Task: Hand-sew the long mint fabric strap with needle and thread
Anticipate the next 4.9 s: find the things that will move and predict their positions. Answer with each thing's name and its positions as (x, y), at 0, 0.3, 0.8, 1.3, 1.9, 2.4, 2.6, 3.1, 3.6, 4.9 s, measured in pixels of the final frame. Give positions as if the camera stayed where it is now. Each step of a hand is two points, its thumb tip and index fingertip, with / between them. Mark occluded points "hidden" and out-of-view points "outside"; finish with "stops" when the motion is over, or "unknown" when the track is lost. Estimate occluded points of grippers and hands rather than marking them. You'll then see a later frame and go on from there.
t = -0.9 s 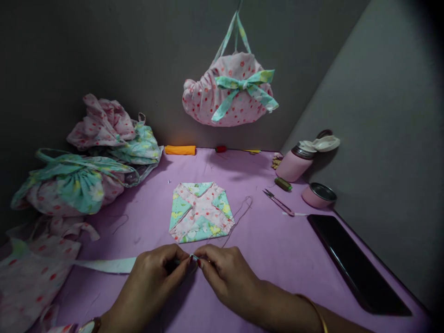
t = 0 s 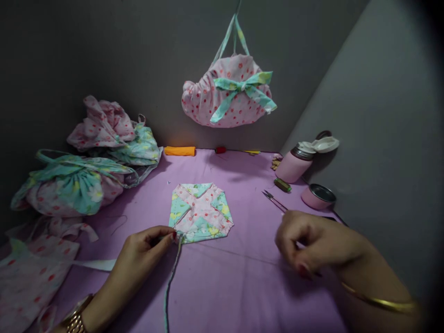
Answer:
long mint fabric strap: (180, 237) (180, 237) (199, 265) (194, 254) (194, 256) stops
sewing needle with thread: (295, 267) (285, 231) (198, 258) (274, 198) (205, 246) (227, 212) (245, 199) (219, 227) (220, 222) (200, 262)
left hand: (175, 234)/(178, 237) (176, 234)/(179, 236) (191, 268)/(201, 270) (193, 253)/(195, 265) (193, 254)/(195, 265) (194, 255)/(192, 270) (193, 255)/(191, 269) (194, 254)/(191, 268) (194, 255)/(191, 269) (191, 252)/(188, 267)
right hand: (288, 269)/(293, 272) (307, 234)/(294, 241) (197, 251)/(198, 258) (283, 183)/(288, 188) (207, 245)/(204, 249) (229, 217)/(226, 224) (250, 200)/(246, 203) (223, 226)/(219, 218) (222, 223)/(227, 235) (205, 269)/(205, 279)

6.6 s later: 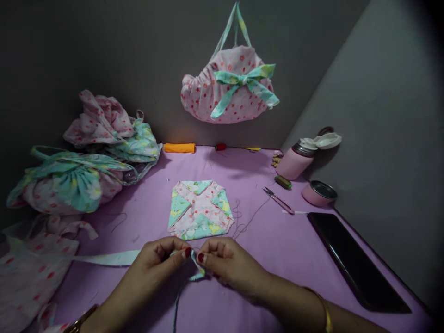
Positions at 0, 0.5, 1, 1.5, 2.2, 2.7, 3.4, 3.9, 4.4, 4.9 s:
sewing needle with thread: (198, 253) (200, 253) (201, 256) (205, 247) (199, 258) (210, 236) (197, 256) stops
left hand: (194, 249)/(194, 262) (192, 252)/(193, 264) (186, 257)/(192, 263) (191, 259)/(194, 269) (194, 257)/(199, 266) stops
right hand: (195, 257)/(200, 267) (203, 259)/(204, 268) (204, 261)/(203, 268) (204, 250)/(213, 263) (202, 258)/(203, 269) (211, 243)/(204, 234) (202, 258)/(192, 263) (201, 260)/(193, 269) stops

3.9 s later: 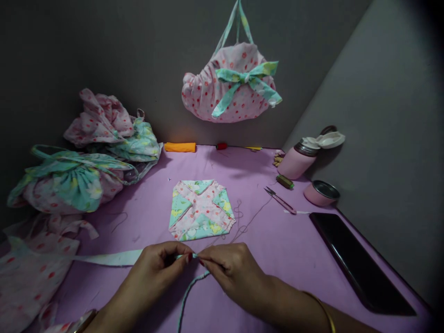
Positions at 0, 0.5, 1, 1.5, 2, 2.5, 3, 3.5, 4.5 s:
long mint fabric strap: (195, 256) (195, 256) (195, 256) (196, 256) (196, 256) (194, 244) (133, 246) hidden hidden
sewing needle with thread: (197, 256) (197, 256) (197, 256) (196, 255) (196, 258) (209, 250) (396, 271) hidden hidden
left hand: (193, 253)/(196, 262) (193, 254)/(196, 264) (193, 254)/(197, 264) (192, 258)/(201, 262) (193, 262)/(198, 270) (190, 247)/(193, 252) (124, 262)/(126, 254) unknown
right hand: (203, 261)/(195, 269) (204, 260)/(195, 267) (204, 261)/(194, 267) (204, 261)/(193, 260) (200, 261)/(190, 245) (213, 256)/(204, 237) (406, 273)/(393, 287) unknown

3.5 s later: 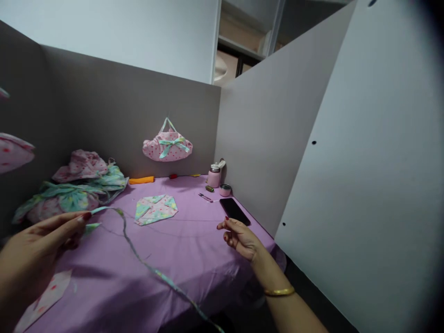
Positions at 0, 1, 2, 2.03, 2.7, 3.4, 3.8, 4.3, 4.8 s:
long mint fabric strap: (99, 210) hidden outside outside outside outside outside outside outside
sewing needle with thread: (223, 222) outside outside outside outside outside outside outside outside
right hand: (225, 217)/(225, 224) outside/(142, 332) outside outside outside outside outside outside outside

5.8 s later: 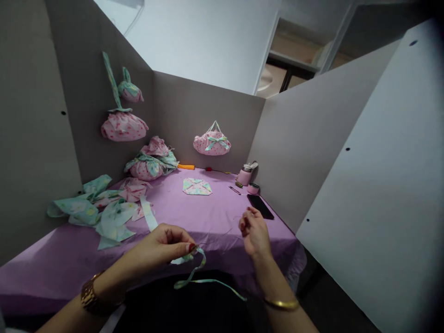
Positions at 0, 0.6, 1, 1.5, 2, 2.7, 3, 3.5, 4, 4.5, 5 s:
long mint fabric strap: (198, 249) (193, 234) (182, 214) (191, 217) (192, 226) (173, 203) (169, 200) (180, 213) (194, 243) (184, 240) (181, 241)
sewing needle with thread: (247, 209) (203, 259) (220, 309) (220, 210) (195, 223) (227, 247) (234, 258) (231, 237) (195, 251) (228, 239) (248, 228)
left hand: (196, 246)/(195, 254) (192, 231)/(189, 240) (179, 211)/(180, 216) (189, 213)/(186, 221) (196, 219)/(193, 225) (172, 201)/(171, 205) (167, 199)/(165, 202) (179, 209)/(175, 215) (195, 236)/(193, 245) (184, 232)/(181, 240) (181, 233)/(177, 242)
right hand: (244, 207)/(243, 206) (204, 258)/(202, 265) (219, 310)/(218, 315) (219, 213)/(219, 209) (197, 223)/(198, 227) (231, 252)/(229, 255) (237, 266)/(238, 269) (233, 238)/(232, 243) (192, 255)/(190, 255) (227, 240)/(229, 246) (246, 229)/(247, 236)

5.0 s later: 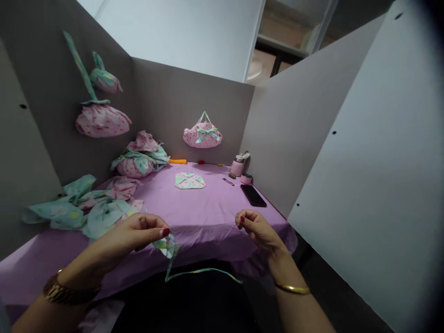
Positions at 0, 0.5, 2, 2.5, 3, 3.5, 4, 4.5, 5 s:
long mint fabric strap: (171, 238) (163, 237) (167, 251) (180, 251) (183, 257) (184, 258) (181, 261) (187, 259) (191, 257)
sewing needle with thread: (239, 218) (240, 223) hidden (212, 240) (193, 249) (192, 254) (210, 235) (234, 221) (193, 257)
left hand: (170, 230)/(166, 238) (165, 229)/(161, 239) (167, 243)/(160, 252) (180, 244)/(173, 254) (181, 251)/(175, 260) (184, 252)/(178, 260) (182, 255)/(175, 265) (187, 257)/(182, 265) (191, 257)/(187, 266)

